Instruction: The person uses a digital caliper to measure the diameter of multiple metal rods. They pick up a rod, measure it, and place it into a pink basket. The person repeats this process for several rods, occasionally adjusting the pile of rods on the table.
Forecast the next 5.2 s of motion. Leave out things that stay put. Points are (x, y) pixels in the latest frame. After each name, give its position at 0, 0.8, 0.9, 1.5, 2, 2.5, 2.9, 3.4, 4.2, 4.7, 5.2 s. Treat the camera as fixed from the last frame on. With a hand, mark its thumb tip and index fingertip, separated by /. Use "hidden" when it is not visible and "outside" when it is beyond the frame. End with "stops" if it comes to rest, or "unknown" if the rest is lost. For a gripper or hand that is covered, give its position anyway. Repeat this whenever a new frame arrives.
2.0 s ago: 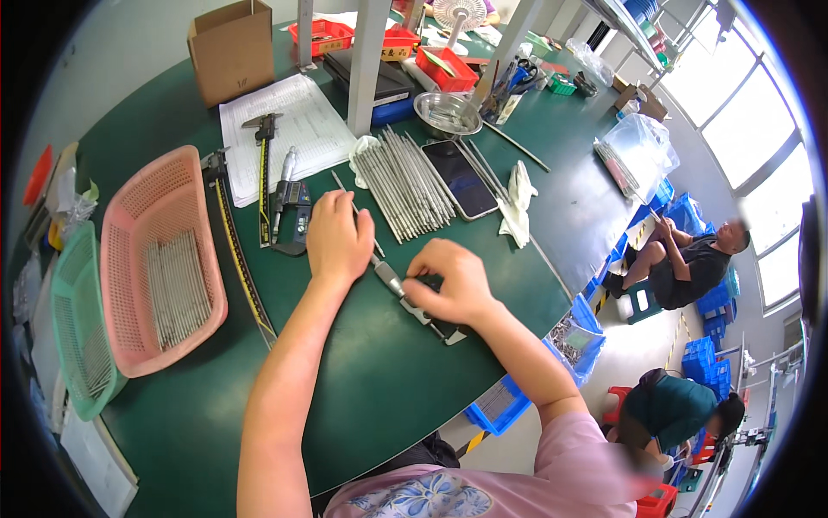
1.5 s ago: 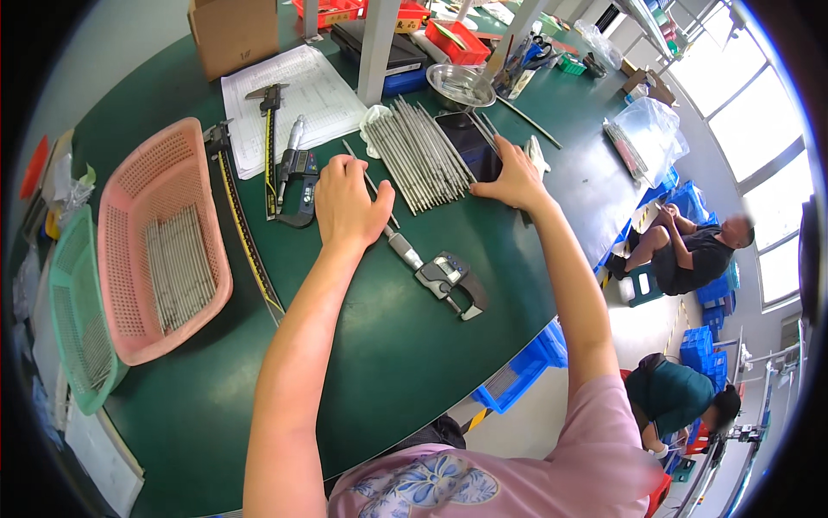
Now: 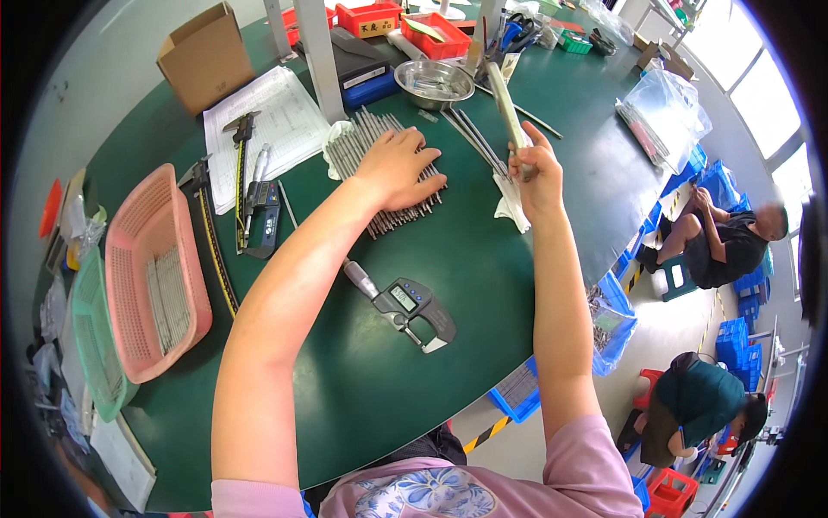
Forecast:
black smartphone: (508, 114) (274, 105) (276, 98) (286, 104) stops
round steel bowl: (435, 83) (435, 83) (435, 83) (435, 83) (428, 89) (434, 107) stops
pile of steel rods: (384, 172) (394, 135) (402, 145) (388, 162) (384, 164) (385, 165) (379, 173) stops
left hand: (442, 183)/(433, 151) (446, 191)/(436, 157) (450, 196)/(440, 160) (440, 192)/(432, 155) (436, 190)/(430, 155) (430, 169)/(425, 149) (296, 184)/(307, 182) (267, 383)/(276, 370) (270, 410)/(276, 407) (276, 413)/(281, 410) (270, 268)/(267, 251)
right hand: (522, 152)/(521, 124) (292, 140)/(296, 76) (285, 131)/(296, 74) (454, 90)/(458, 89) (455, 98)/(452, 100) (461, 128)/(464, 118) (379, 204)/(392, 191) (318, 217)/(337, 205) (353, 171)/(343, 157) (360, 138)/(362, 134) (356, 157)/(353, 148)

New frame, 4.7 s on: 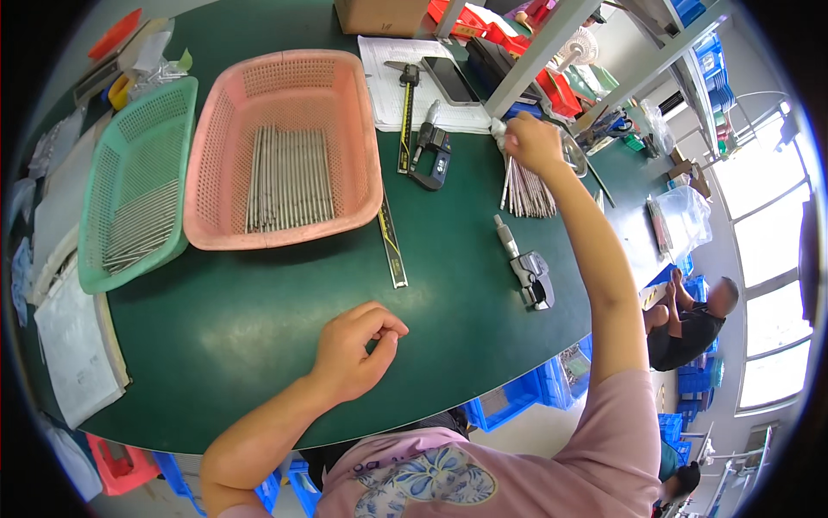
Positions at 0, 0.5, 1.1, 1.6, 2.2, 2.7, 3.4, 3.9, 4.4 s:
dark blue digital micrometer: (432, 150) (429, 139) (448, 147) (492, 161) (495, 170) stops
grooved steel rod: hidden hidden hidden hidden hidden hidden hidden (247, 126) (295, 290)
left hand: (392, 336)/(399, 333) (431, 199)/(439, 184) (446, 191)/(451, 186) (488, 207)/(493, 202) (526, 220)/(533, 185) (526, 213)/(534, 174) (258, 179)/(254, 178) (255, 142)/(257, 161) (317, 285)/(327, 287)
right hand: (512, 142)/(513, 140) (509, 154)/(509, 147) (500, 186)/(493, 181) (533, 148)/(533, 147) (554, 196)/(553, 176) (542, 216)/(546, 196) (544, 277)/(552, 258) (529, 277)/(530, 255) (543, 237)/(509, 239)

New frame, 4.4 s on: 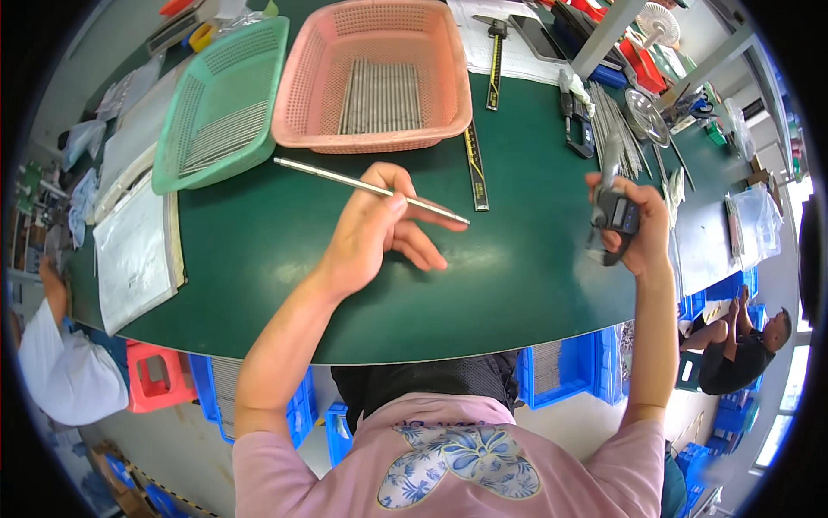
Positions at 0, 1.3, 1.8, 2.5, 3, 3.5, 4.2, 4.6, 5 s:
gray digital micrometer: (613, 212) (515, 218) (514, 218) (509, 222) stops
grooved steel rod: (371, 189) (395, 210) (397, 211) (398, 223) (396, 230) (391, 231) (398, 230) (396, 229) (391, 235)
left hand: (394, 185)/(404, 191) (435, 227)/(429, 221) (435, 230)/(427, 221) (449, 263)/(443, 246) (452, 272)/(447, 249) (450, 274)/(445, 256) (450, 271)/(446, 251) (451, 266)/(441, 250) (452, 273)/(439, 253)
right hand: (623, 184)/(589, 183) (544, 169)/(493, 197) (552, 165)/(489, 198) (539, 165)/(481, 205) (540, 164)/(483, 206) (537, 165)/(479, 206) (541, 162)/(481, 208) (537, 165)/(478, 206) (534, 167)/(478, 206)

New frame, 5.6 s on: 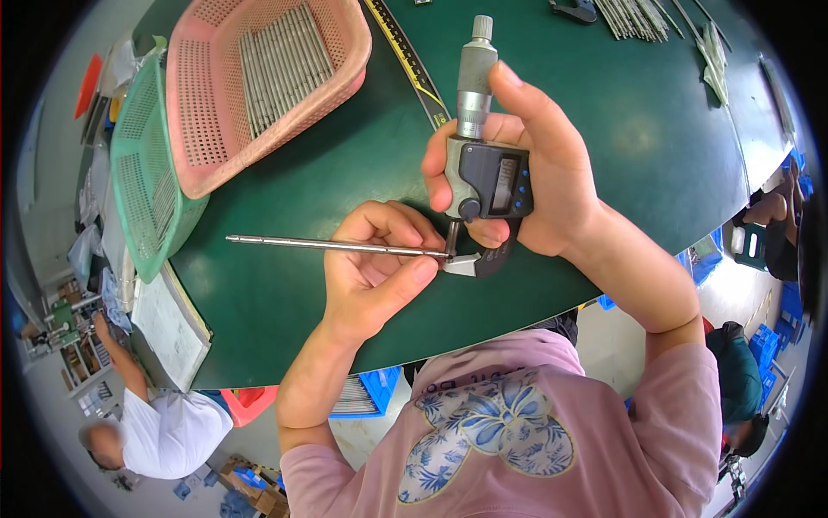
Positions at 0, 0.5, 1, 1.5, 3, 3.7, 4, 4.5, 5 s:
gray digital micrometer: (486, 179) (487, 177) (486, 183) (482, 184) (516, 169) (497, 196) (471, 225) (508, 157) (499, 174)
grooved steel rod: (339, 245) (340, 257) (342, 258) (342, 261) (372, 179) (319, 251) (310, 252) (335, 231) (338, 237)
left hand: (435, 261)/(412, 240) (436, 265)/(417, 246) (436, 273)/(419, 249) (435, 271)/(419, 253) (401, 281)/(412, 260) (366, 294)/(365, 206) (381, 231)/(393, 207) (404, 230)/(416, 219) (411, 246)/(422, 231)
right hand: (503, 63)/(439, 172) (501, 71)/(438, 165) (492, 71)/(440, 181) (494, 67)/(432, 176) (555, 52)/(423, 116) (509, 121)/(450, 172) (483, 145)/(417, 225) (526, 54)/(460, 129) (533, 61)/(452, 152)

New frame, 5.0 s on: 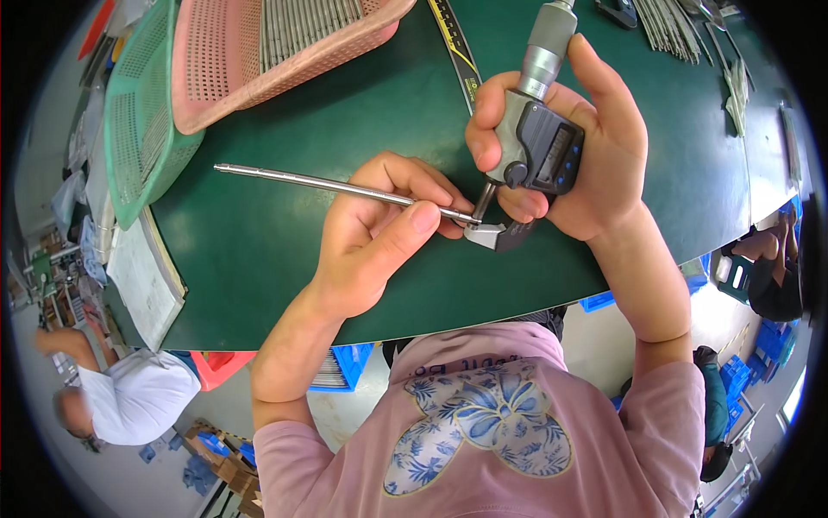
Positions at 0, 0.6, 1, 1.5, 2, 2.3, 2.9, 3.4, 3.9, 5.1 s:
gray digital micrometer: (537, 145) (531, 150) (528, 152) (521, 150) (525, 154) (527, 155) (522, 149) stops
left hand: (429, 208)/(441, 195) (427, 211)/(434, 200) (426, 218)/(431, 196) (438, 206)/(429, 201) (444, 216)/(430, 199) (444, 222)/(429, 199) (444, 217)/(430, 193) (446, 230)/(431, 200) (449, 218)/(434, 202) (445, 221)/(429, 203)
right hand: (586, 44)/(494, 111) (579, 39)/(476, 129) (571, 39)/(473, 133) (566, 36)/(476, 128) (565, 49)/(476, 123) (566, 40)/(479, 130) (554, 53)/(470, 124) (562, 43)/(476, 130) (559, 46)/(468, 121) (554, 49)/(468, 125)

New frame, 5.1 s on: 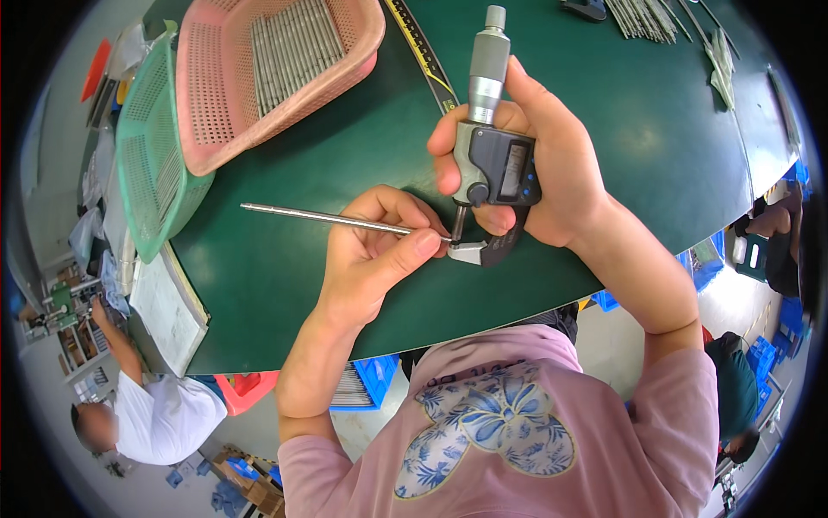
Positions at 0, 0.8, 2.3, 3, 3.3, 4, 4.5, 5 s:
gray digital micrometer: (494, 166) (497, 170) (509, 150) (478, 158) (476, 146) (461, 170) (451, 178) (461, 176)
grooved steel rod: (347, 220) (349, 232) (143, 177) hidden hidden hidden hidden hidden
grooved steel rod: hidden hidden hidden hidden hidden (285, 135) (288, 234) (313, 228)
left hand: (433, 238)/(419, 223) (434, 244)/(425, 226) (150, 205)/(155, 204) (253, 72)/(234, 96) (270, 74)/(256, 93) (309, 147)/(335, 150) (343, 216)/(355, 192) (390, 204)/(380, 187)
right hand: (514, 61)/(442, 148) (512, 54)/(445, 158) (545, 51)/(471, 120) (503, 68)/(442, 122) (492, 65)/(428, 128) (422, 185)/(416, 170) (414, 202)/(416, 179) (423, 197)/(427, 177)

